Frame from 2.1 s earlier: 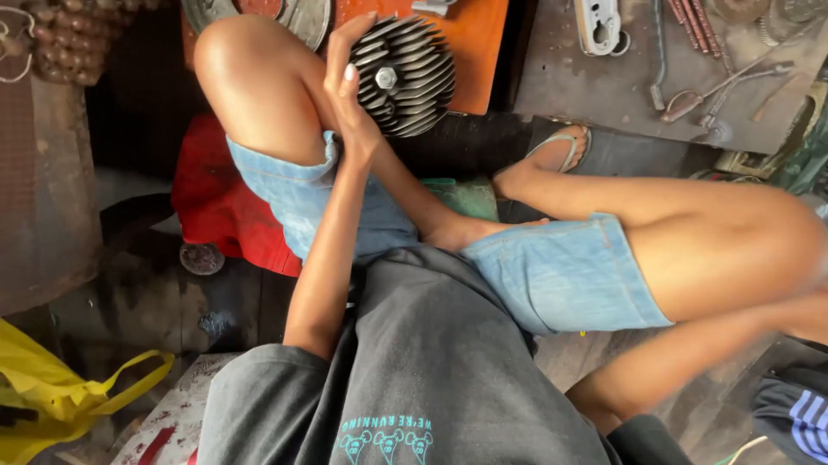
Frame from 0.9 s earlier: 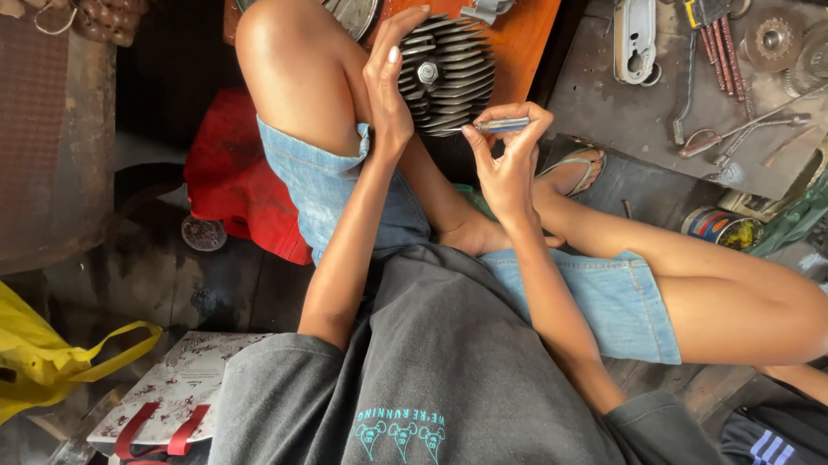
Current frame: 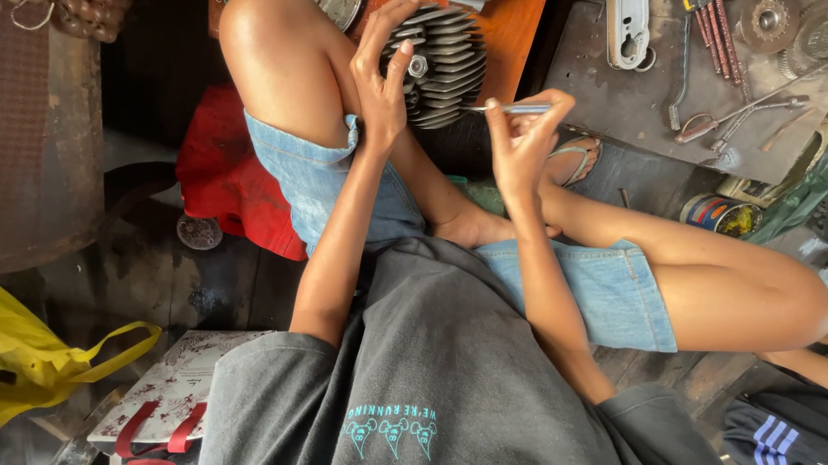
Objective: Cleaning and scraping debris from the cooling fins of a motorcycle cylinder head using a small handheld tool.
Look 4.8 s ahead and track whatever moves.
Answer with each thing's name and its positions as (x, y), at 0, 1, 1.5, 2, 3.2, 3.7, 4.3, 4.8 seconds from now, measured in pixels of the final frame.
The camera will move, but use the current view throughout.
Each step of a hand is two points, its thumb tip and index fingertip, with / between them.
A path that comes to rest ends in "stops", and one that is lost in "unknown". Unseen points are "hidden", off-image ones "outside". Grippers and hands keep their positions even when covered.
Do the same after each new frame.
small blue-handled scraper: (508, 108) (504, 115) (505, 116) (509, 119) (501, 127) (483, 137) (498, 119) (497, 135)
left hand: (416, 45)/(420, 9) (429, 58)/(419, 9) (430, 58)/(419, 9) (431, 55)/(418, 8) (432, 62)/(422, 11) (431, 60)/(420, 12) (432, 60)/(421, 11) (424, 49)/(414, 5)
right hand: (487, 105)/(530, 101) (483, 109)/(521, 113) (485, 110)/(521, 117) (493, 112)/(529, 120) (488, 121)/(523, 129) (477, 126)/(512, 140) (479, 116)/(514, 122) (484, 135)/(519, 130)

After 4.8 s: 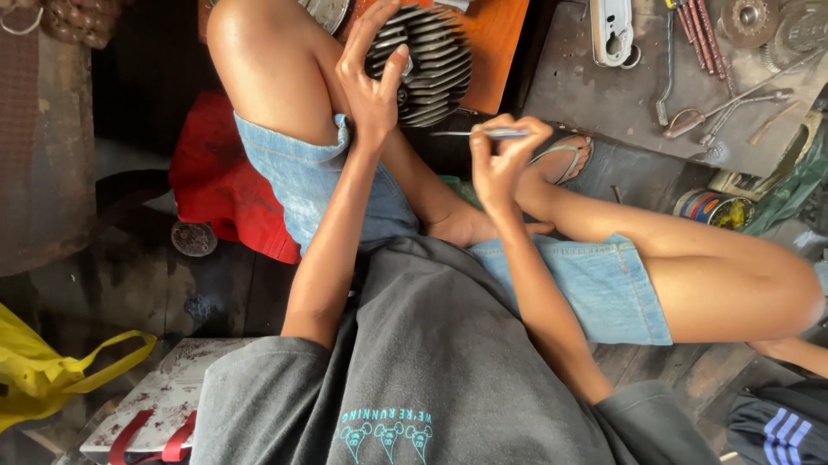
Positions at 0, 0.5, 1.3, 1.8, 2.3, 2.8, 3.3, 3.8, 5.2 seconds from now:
small blue-handled scraper: (485, 133) (497, 107) (491, 113) (483, 122) (506, 119) (491, 107) (483, 112) (465, 118) (508, 104)
left hand: (408, 50)/(396, 7) (409, 50)/(398, 10) (414, 53)/(400, 7) (417, 53)/(402, 6) (413, 53)/(398, 9) (411, 50)/(398, 8) (408, 48)/(397, 7) (408, 49)/(394, 9) (426, 42)/(402, 11)
right hand: (472, 134)/(506, 127) (483, 102)/(518, 103) (477, 105)/(508, 114) (471, 112)/(505, 121) (497, 112)/(528, 123) (477, 102)/(508, 108) (463, 109)/(499, 114) (446, 115)/(483, 117) (497, 103)/(535, 99)

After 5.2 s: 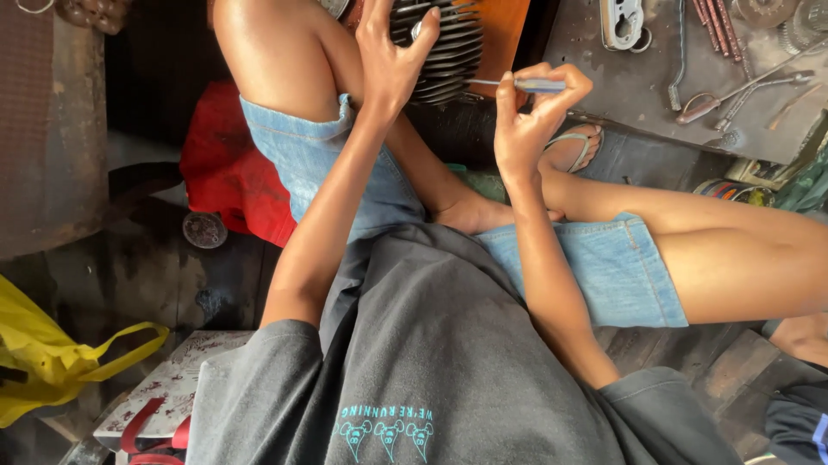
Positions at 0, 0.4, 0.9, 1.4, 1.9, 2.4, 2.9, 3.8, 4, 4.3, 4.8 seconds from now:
small blue-handled scraper: (520, 84) (560, 58) (501, 76) (501, 76) (501, 76) (555, 74) (522, 83) (509, 98) (508, 96) (509, 100) (522, 99)
left hand: (437, 15)/outside (426, 8)/outside (463, 6)/(441, 10) (438, 8)/outside (434, 23)/outside (433, 21)/outside (429, 17)/outside (435, 23)/outside (434, 24)/outside (431, 33)/outside (429, 32)/outside
right hand: (508, 77)/(548, 71) (553, 62)/(592, 67) (479, 138)/(491, 128) (445, 144)/(455, 119) (502, 91)/(535, 76) (567, 70)/(573, 61) (509, 72)/(551, 59) (490, 87)/(518, 89) (492, 87)/(520, 90) (497, 96)/(521, 97) (511, 91)/(539, 96)

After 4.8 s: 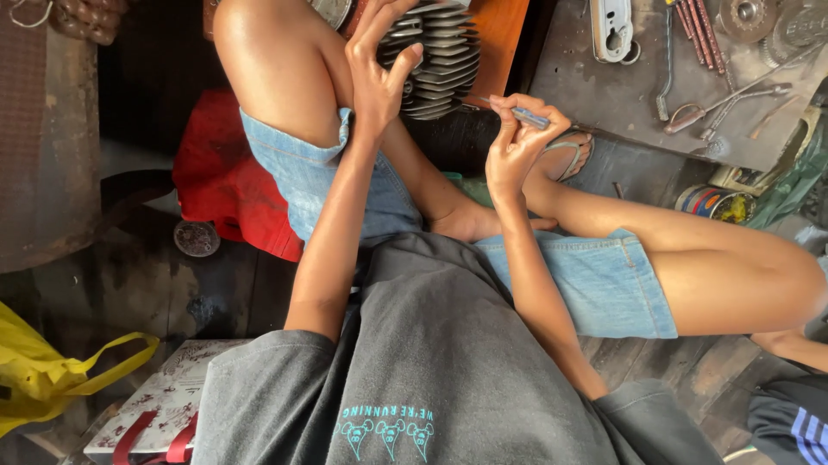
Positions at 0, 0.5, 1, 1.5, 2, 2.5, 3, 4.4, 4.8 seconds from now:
small blue-handled scraper: (515, 111) (509, 127) (498, 112) (499, 117) (514, 132) (505, 133) (497, 148) (505, 135) (502, 142)
left hand: (423, 51)/(417, 4) (423, 49)/(416, 1) (428, 52)/(418, 7) (430, 60)/(424, 7) (429, 63)/(423, 9) (431, 72)/(423, 14) (433, 77)/(424, 15) (433, 75)/(427, 15) (425, 67)/(428, 14)
right hand: (505, 106)/(532, 112) (499, 120)/(528, 119) (487, 107)/(514, 109) (487, 116)/(514, 120) (507, 120)/(542, 130) (494, 124)/(511, 123) (481, 137)/(494, 143) (492, 122)/(507, 124) (486, 129)/(504, 133)

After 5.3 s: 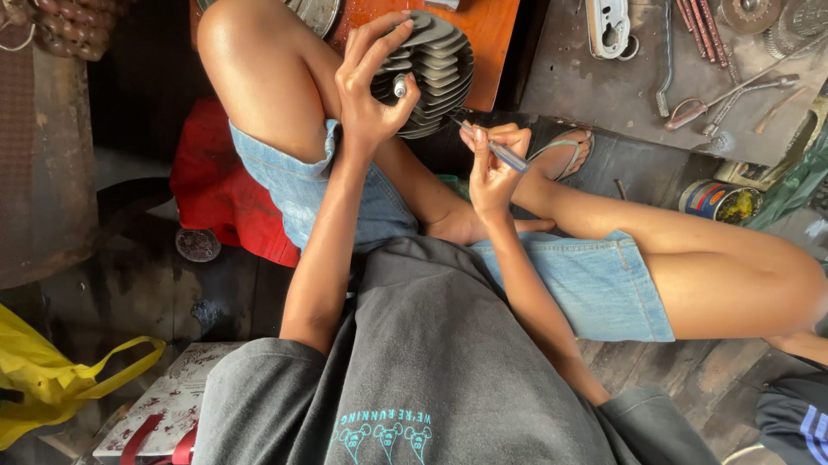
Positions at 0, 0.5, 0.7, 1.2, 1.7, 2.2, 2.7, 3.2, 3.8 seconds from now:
small blue-handled scraper: (493, 147) (486, 158) (490, 155) (497, 150) (489, 155) (498, 145) (490, 141) (476, 147) (481, 151)
right hand: (475, 136)/(492, 140) (474, 144)/(490, 148) (477, 143)/(493, 149) (483, 138)/(500, 143) (477, 138)/(494, 142) (483, 131)/(499, 136) (468, 126)/(481, 137) (462, 127)/(476, 139) (461, 131)/(474, 141)

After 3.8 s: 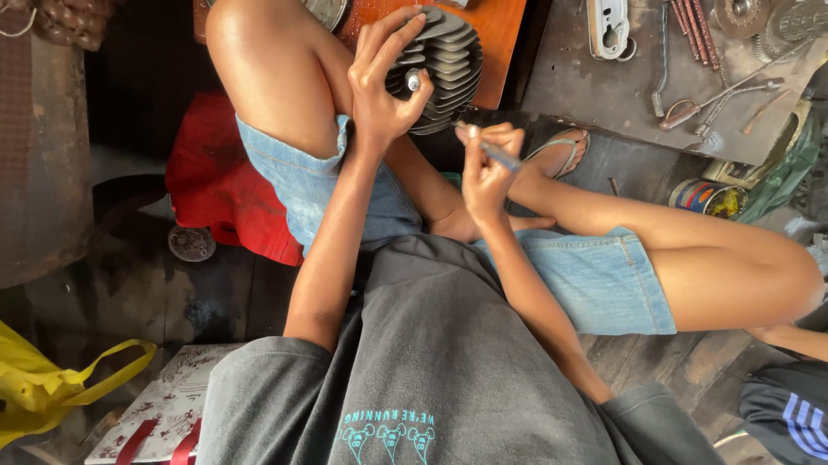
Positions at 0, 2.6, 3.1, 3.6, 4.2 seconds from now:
finned metal cylinder head: (428, 70) (425, 68) (406, 60) (413, 72) (434, 91)
small blue-handled scraper: (490, 150) hidden hidden hidden (813, 214)
left hand: (426, 73)/(426, 18) (425, 53)/(393, 11) (408, 43)/(372, 4) (406, 56)/(377, 25) (388, 88)/(378, 24)

